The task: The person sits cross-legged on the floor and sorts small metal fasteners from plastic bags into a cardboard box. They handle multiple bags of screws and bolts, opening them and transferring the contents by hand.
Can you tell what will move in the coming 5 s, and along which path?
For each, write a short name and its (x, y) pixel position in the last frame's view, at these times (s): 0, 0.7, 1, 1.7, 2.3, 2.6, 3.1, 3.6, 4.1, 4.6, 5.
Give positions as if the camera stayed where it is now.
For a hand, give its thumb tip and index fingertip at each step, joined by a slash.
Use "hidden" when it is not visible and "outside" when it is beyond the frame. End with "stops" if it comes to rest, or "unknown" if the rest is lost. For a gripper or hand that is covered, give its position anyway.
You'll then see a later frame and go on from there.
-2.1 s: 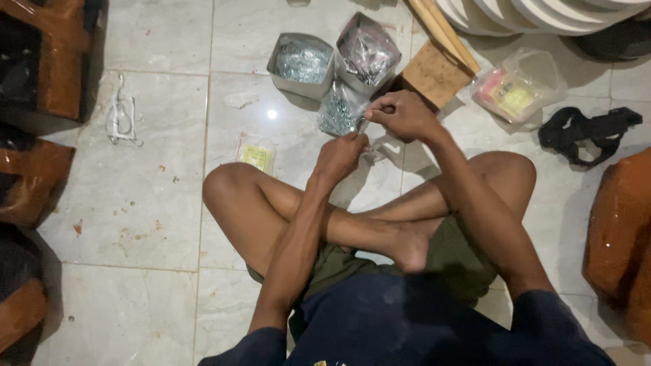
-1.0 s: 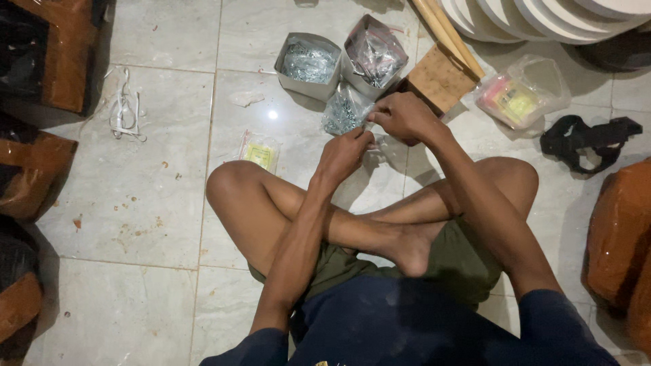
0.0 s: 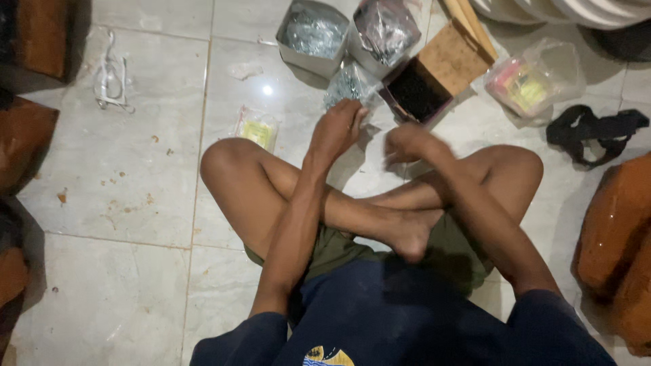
small clear zip bag with screws: (367, 110) (372, 113) (376, 121) (370, 140) (368, 145) (369, 146) (368, 144) (374, 142) (378, 130) (378, 121) (381, 128)
left hand: (365, 110)/(361, 115) (363, 125)/(367, 120) (367, 129)/(370, 124) (364, 146)/(366, 142) (363, 146)/(359, 145) (363, 145)/(362, 143) (362, 145)/(358, 146) (364, 142)/(365, 140) (369, 132)/(370, 125) (370, 128)/(369, 124) (374, 125)/(376, 121)
right hand: (387, 162)/(388, 153) (388, 123)/(389, 114) (382, 118)/(383, 110) (354, 100)/(360, 96) (358, 91)/(363, 95) (362, 94)/(366, 98) (361, 90)/(360, 95) (368, 100)/(371, 98) (378, 119)/(379, 119) (386, 117)/(381, 114) (392, 130)/(386, 122)

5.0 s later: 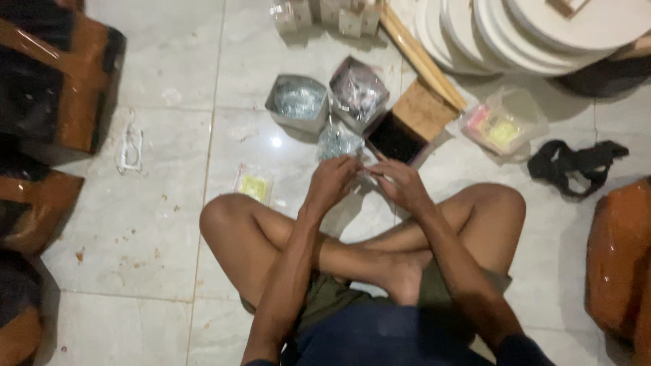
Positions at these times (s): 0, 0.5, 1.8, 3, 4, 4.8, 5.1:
large clear plastic bag of packets: (508, 119) (508, 119) (508, 119) (508, 119) (508, 119) (483, 129) (487, 136)
left hand: (357, 170)/(358, 167) (368, 172)/(368, 159) (321, 146)/(323, 145) (319, 150)/(322, 149) (328, 151)/(330, 150) (344, 153)/(344, 152) (344, 152)/(344, 152)
right hand: (374, 175)/(367, 167) (376, 171)/(375, 162) (367, 82)/(366, 56) (344, 123)/(336, 85) (391, 129)/(393, 116) (488, 139)/(501, 122) (498, 133)/(503, 128)

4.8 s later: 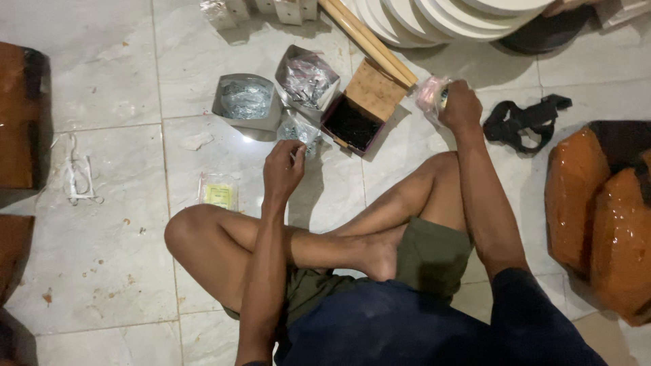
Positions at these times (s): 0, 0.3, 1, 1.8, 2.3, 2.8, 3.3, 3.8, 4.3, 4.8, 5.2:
pack of zip bags with yellow label: (435, 97) (436, 101) (475, 97) (346, 170) (335, 156) (340, 166) (337, 173) (335, 178) (336, 173) stops
large clear plastic bag of packets: (435, 101) (438, 108) (459, 104) stops
left hand: (303, 147)/(303, 146) (303, 146)/(302, 146) (297, 147)/(299, 146) (345, 170)/(345, 164) (321, 150)/(335, 158) (326, 169)/(329, 148) (332, 155)/(327, 145) (327, 155)/(321, 159) (314, 149)/(318, 156) (315, 151)/(317, 158) (304, 148)/(314, 156)
right hand: (444, 109)/(453, 90) (452, 102)/(455, 96) (478, 87)/(483, 89) (354, 146)/(349, 137) (351, 157)/(354, 149) (347, 159)/(351, 149) (344, 162)/(347, 149) (350, 158)/(351, 148) (352, 154)/(350, 153) (347, 162)/(347, 152) (349, 159)/(349, 155)

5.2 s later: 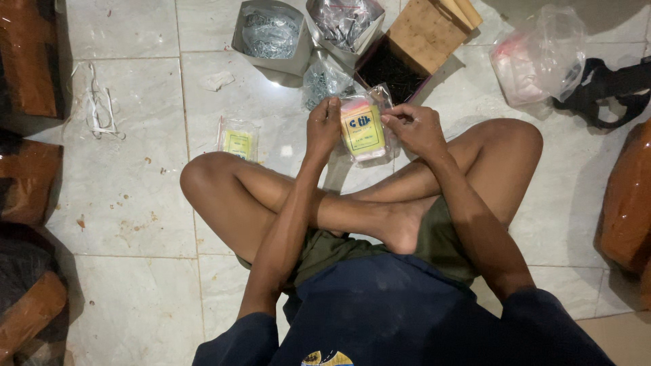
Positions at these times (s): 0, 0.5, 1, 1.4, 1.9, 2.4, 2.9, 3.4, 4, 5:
pack of zip bags with yellow label: (362, 130) (368, 133) (376, 143) (385, 145) (378, 136) (378, 130) (374, 131) (398, 131) (528, 67) (456, 90)
left hand: (334, 99)/(345, 111) (344, 98)/(337, 91) (374, 131)/(366, 135) (363, 136)/(360, 134) (362, 135)/(360, 117) (368, 127)/(355, 113) (352, 117)/(352, 116) (368, 127)/(362, 123) (371, 141)/(379, 140) (372, 127)/(373, 124)
right hand: (384, 118)/(385, 112) (380, 129)/(381, 126) (363, 148)/(382, 148) (368, 141)/(391, 137) (386, 131)/(389, 121) (375, 143)/(379, 111) (380, 134)/(384, 105) (399, 129)/(407, 122) (514, 72)/(539, 54) (453, 97)/(470, 62)

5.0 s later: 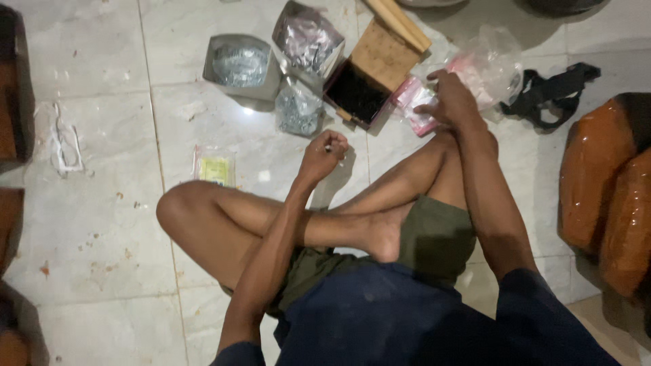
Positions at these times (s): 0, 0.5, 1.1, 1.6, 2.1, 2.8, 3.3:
small empty clear zip bag: hidden (431, 108) (368, 136) (348, 148) (346, 156) (343, 141) (342, 156)
left hand: (345, 145)/(345, 142) (339, 143)/(340, 139) (350, 136)/(347, 120) (335, 133)/(335, 129) (343, 137)/(332, 144) (327, 137)/(326, 131) (331, 131)/(335, 160)
right hand: (415, 112)/(427, 80) (433, 102)/(435, 100) (391, 124)/(386, 121) (367, 130)/(364, 132) (358, 144)/(356, 142) (417, 102)/(426, 88) (342, 156)/(342, 135)

